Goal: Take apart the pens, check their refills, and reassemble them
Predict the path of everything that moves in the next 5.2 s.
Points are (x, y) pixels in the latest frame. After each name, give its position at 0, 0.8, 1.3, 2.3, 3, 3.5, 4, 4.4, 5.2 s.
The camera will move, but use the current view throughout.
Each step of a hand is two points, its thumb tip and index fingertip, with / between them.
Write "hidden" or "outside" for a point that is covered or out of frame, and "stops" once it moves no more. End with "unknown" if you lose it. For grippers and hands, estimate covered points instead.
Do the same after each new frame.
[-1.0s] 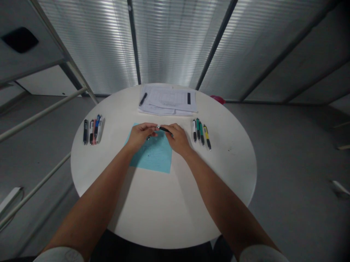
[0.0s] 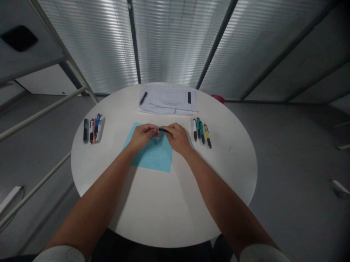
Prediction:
left hand: (159, 129)/(159, 130) (159, 129)/(157, 130) (157, 128)/(156, 128) (158, 130)/(156, 127) (158, 131)/(157, 128) (148, 134)/(146, 133) (155, 131)/(154, 131) (158, 129)/(157, 126) (160, 131)/(159, 131)

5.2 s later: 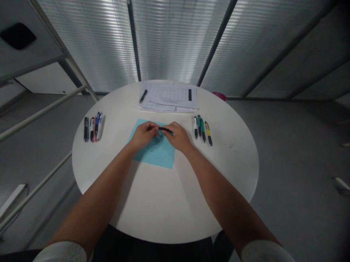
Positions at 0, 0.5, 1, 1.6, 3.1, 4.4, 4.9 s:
black pen: (164, 129) (164, 129) (165, 129) (165, 130) (163, 127) (166, 124) (174, 121)
left hand: (160, 129)/(159, 128) (160, 128)/(160, 127) (160, 129)/(160, 123) (160, 129)/(159, 121) (154, 121)/(155, 119) (154, 121)/(152, 123) (161, 129)/(160, 128)
right hand: (162, 131)/(160, 129) (163, 130)/(162, 130) (163, 130)/(162, 129) (165, 132)/(166, 128) (164, 129)/(164, 128) (175, 117)/(174, 121) (191, 112)/(174, 120)

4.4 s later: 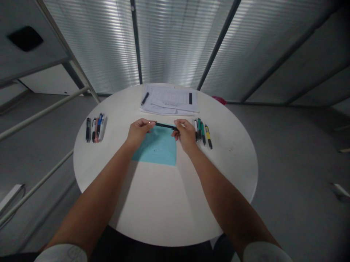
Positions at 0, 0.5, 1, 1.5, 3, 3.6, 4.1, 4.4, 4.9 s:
black pen: (167, 127) (175, 124) (181, 126) (181, 129) (186, 133) (178, 129) (177, 135) (178, 132) (187, 124)
left hand: (155, 123)/(153, 124) (162, 131)/(161, 130) (148, 132)/(151, 130) stops
right hand: (176, 120)/(174, 123) (192, 115)/(175, 122) (199, 113)/(187, 124) (169, 125)/(172, 127) (174, 136)/(172, 141) (173, 122)/(175, 114) (172, 130)/(174, 117) (171, 127)/(170, 119) (182, 130)/(187, 113)

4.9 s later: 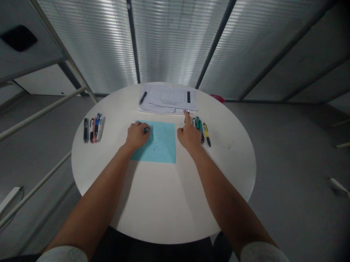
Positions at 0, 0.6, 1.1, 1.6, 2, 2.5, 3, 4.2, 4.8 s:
black pen: (186, 122) (188, 125) (191, 124) (190, 128) stops
white pen: (101, 128) (101, 128) (101, 128) (101, 128) (101, 128) (101, 128) (109, 123) (131, 130) (141, 132)
blue pen with black grip: (97, 124) (97, 124) (97, 124) (97, 124) (97, 124) (97, 124) (105, 121) (109, 124) (109, 124)
left hand: (147, 131)/(150, 129) (147, 131)/(150, 129) (147, 131)/(149, 129) (147, 132)/(149, 129) (137, 126)/(138, 124) (122, 127)/(112, 126) (118, 127)/(114, 123) (127, 127)/(125, 127) (132, 122)/(131, 125)
right hand: (181, 129)/(186, 112) (188, 128)/(189, 123) (191, 127)/(188, 125) (170, 134)/(165, 133) (171, 133)/(165, 133) (170, 133)/(165, 133) (170, 133)/(165, 133) (170, 133)/(165, 133) (169, 132)/(164, 128)

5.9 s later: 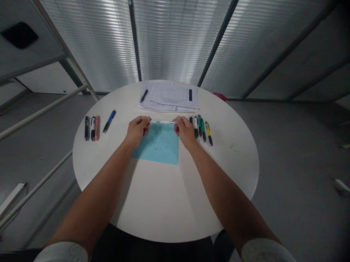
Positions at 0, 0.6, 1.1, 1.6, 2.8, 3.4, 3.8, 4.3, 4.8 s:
right hand: (178, 116)/(174, 123) (179, 118)/(178, 118) (179, 119)/(179, 118) (178, 120)/(177, 119) (175, 117)/(173, 122) (171, 122)/(173, 119) (174, 118)/(172, 123) (175, 117)/(172, 123) (172, 120)/(174, 120)

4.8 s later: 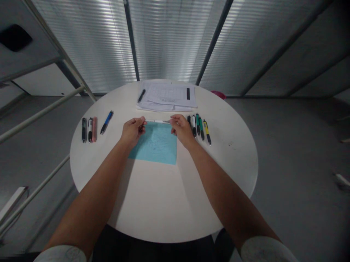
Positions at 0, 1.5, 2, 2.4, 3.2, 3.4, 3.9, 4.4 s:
white pen: (160, 121) (160, 123) (160, 120) (161, 120) (165, 119) (166, 118) (171, 117) (171, 125)
right hand: (169, 119)/(172, 119) (168, 120)/(168, 123) (171, 118)/(170, 119) (170, 121)/(171, 119) (176, 116)/(176, 117) (175, 115)/(176, 117) (179, 112)/(178, 117) (170, 119)/(174, 121)

